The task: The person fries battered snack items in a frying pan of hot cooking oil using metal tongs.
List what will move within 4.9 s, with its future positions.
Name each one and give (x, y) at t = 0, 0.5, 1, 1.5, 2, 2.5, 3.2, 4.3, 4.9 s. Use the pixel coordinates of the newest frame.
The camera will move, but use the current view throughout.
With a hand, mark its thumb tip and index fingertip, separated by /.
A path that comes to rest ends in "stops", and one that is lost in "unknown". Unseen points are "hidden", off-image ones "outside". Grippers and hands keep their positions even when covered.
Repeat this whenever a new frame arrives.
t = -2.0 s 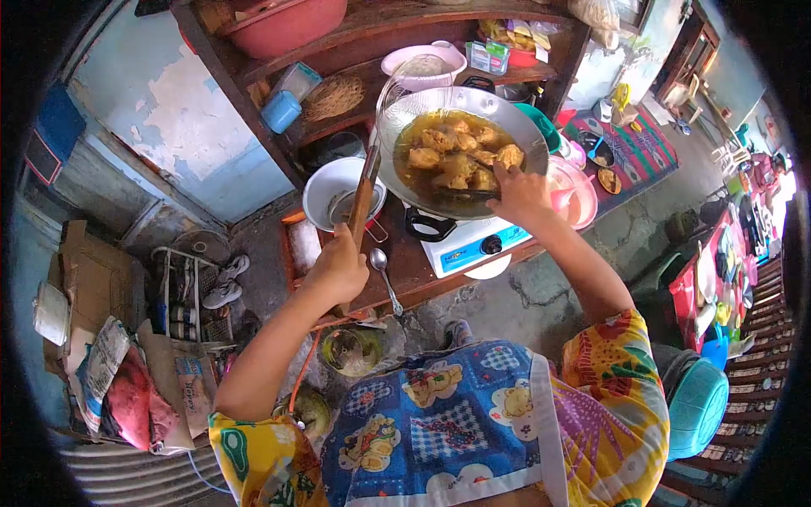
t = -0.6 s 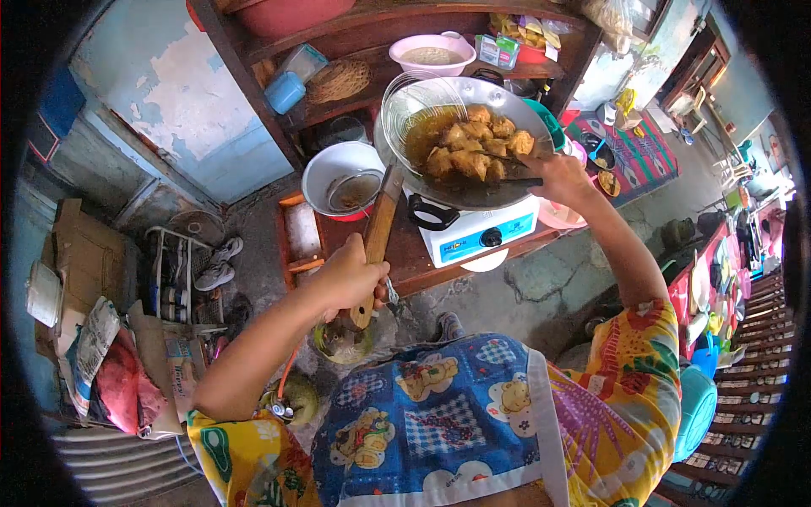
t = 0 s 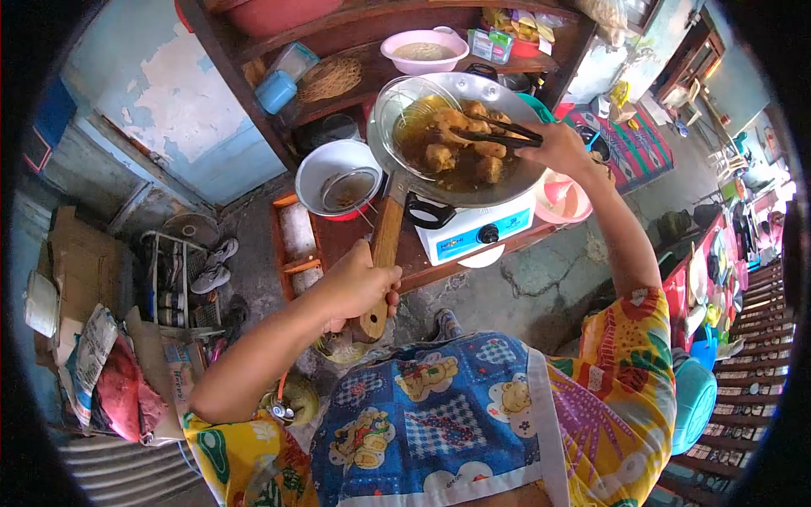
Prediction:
wire skimmer with wooden handle: (400, 181) (416, 183) (415, 183) (437, 174) (438, 166) (436, 160) (438, 165) (436, 185) (446, 180)
metal tongs with black grip: (499, 131) (478, 115) (516, 156) (521, 114) (495, 114) (497, 95) (495, 111) (535, 158) (542, 156)
left hand: (400, 271)/(390, 265) (419, 269)/(409, 266) (420, 270)/(409, 270) (445, 244)/(442, 247) (437, 239)/(433, 240) (426, 226)/(428, 234) (436, 230)/(434, 238) (455, 246)/(458, 258) (469, 243)/(471, 253)
right hand: (524, 155)/(523, 124) (496, 140)/(507, 115) (522, 170)/(538, 161) (527, 139)/(547, 138) (503, 132)/(528, 124) (508, 109)/(522, 108) (504, 121)/(523, 125) (548, 172)/(556, 159) (555, 172)/(563, 155)

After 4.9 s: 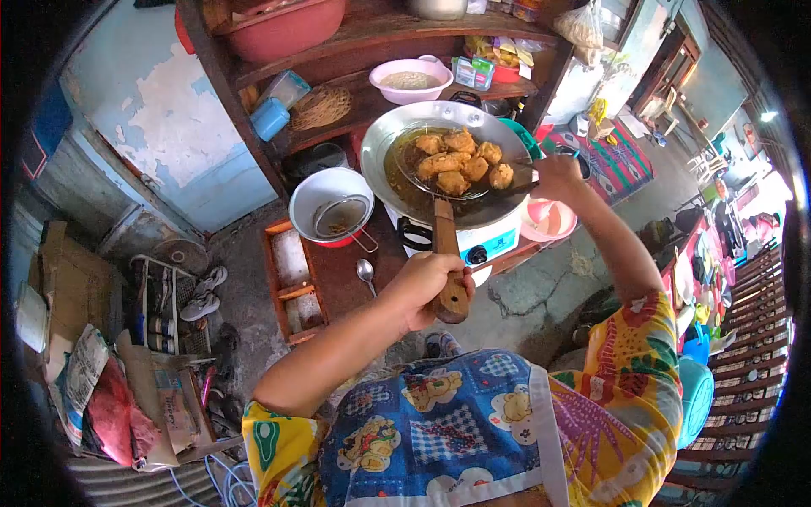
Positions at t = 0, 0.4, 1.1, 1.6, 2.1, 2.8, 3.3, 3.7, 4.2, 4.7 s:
wire skimmer with wooden handle: (442, 203) (445, 200) (446, 200) (439, 198) (442, 189) (452, 181) (449, 187) (439, 194) (364, 208) (299, 262)
metal tongs with black grip: (526, 177) (520, 157) (513, 147) (480, 133) (450, 182) (475, 172) (478, 176) (477, 187) (413, 192) (324, 249)
batch of golden battered fritters: (459, 161) (458, 157) (460, 156) (441, 154) (451, 143) (458, 132) (452, 131) (443, 136) (359, 124) (286, 198)
left hand: (465, 260)/(467, 270) (466, 258)/(470, 269) (447, 269)/(451, 270) (439, 280)/(441, 273) (443, 279)/(445, 270) (457, 267)/(458, 260) (467, 269)/(466, 262) (463, 280)/(459, 279) (403, 331)/(400, 320) (332, 353)/(334, 342)
right hand: (539, 192)/(546, 175) (527, 174)/(529, 156) (521, 176)/(530, 182) (490, 151)/(506, 150) (451, 232)/(452, 239) (443, 224)/(431, 222) (447, 227)/(438, 223) (445, 233)/(437, 227) (377, 262)/(368, 249) (311, 309)/(313, 300)

